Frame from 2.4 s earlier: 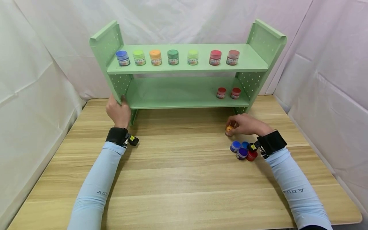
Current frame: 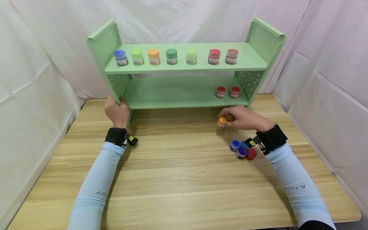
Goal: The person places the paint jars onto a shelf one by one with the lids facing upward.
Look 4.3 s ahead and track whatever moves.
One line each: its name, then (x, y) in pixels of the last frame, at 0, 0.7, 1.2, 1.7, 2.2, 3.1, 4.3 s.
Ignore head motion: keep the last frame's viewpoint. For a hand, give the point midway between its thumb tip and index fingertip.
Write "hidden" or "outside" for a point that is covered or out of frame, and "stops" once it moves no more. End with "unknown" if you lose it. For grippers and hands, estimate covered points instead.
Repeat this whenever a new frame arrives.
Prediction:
small orange paint jar: (222, 121) (211, 109) (202, 94) stops
right hand: (222, 123) (212, 108) (200, 94) (198, 91) (200, 91) (202, 88) (227, 135)

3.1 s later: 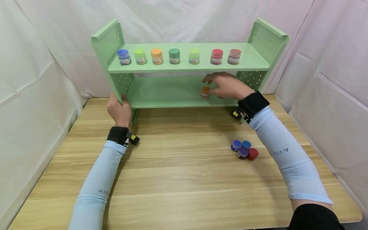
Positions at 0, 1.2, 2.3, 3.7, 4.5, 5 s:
small dark blue paint jar: (236, 146) (236, 146) (235, 147) (232, 136) (231, 131) (232, 132)
right hand: (204, 87) (229, 135) (232, 143) (229, 133) stops

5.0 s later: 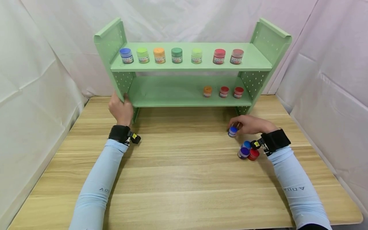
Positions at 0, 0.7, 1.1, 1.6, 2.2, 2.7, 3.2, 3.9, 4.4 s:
small dark blue paint jar: (233, 132) (230, 128) (225, 125) (209, 109) (195, 93) stops
right hand: (233, 133) (231, 129) (226, 125) (209, 109) (194, 91) (190, 91) (189, 91) (189, 89) (200, 95)

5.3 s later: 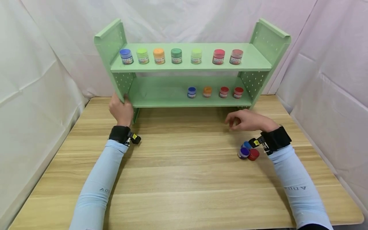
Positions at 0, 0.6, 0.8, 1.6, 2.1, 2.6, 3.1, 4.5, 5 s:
small light blue paint jar: (246, 145) (246, 145) (246, 145) (247, 145) (245, 142) (239, 134) (238, 134) (235, 129) (235, 128)
right hand: (230, 127) (239, 137) (240, 138) (242, 141) (242, 138) (239, 130) (238, 135) (235, 130) (234, 128)

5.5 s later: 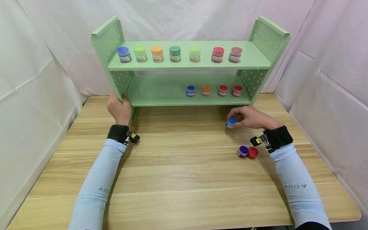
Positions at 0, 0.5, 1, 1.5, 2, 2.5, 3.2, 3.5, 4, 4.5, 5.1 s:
small light blue paint jar: (231, 123) (212, 114) (185, 98) (176, 93) stops
right hand: (231, 124) (212, 114) (183, 97) (173, 91) (172, 90) (172, 90) (175, 86) (186, 92) (206, 120) (226, 140) (238, 145)

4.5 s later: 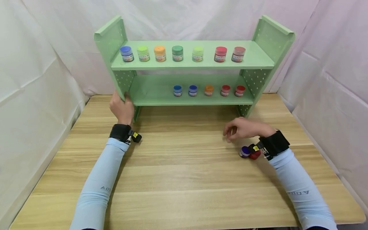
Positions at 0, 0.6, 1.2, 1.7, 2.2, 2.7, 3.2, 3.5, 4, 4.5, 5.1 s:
small purple paint jar: (244, 152) (244, 152) (243, 149) (239, 139) (237, 136) (236, 133) (236, 131) (236, 131) (236, 131) stops
right hand: (228, 140) (240, 145) (240, 145) (239, 135) (238, 135) (237, 133) (237, 131) (238, 130) (237, 131) (237, 131) (236, 128)

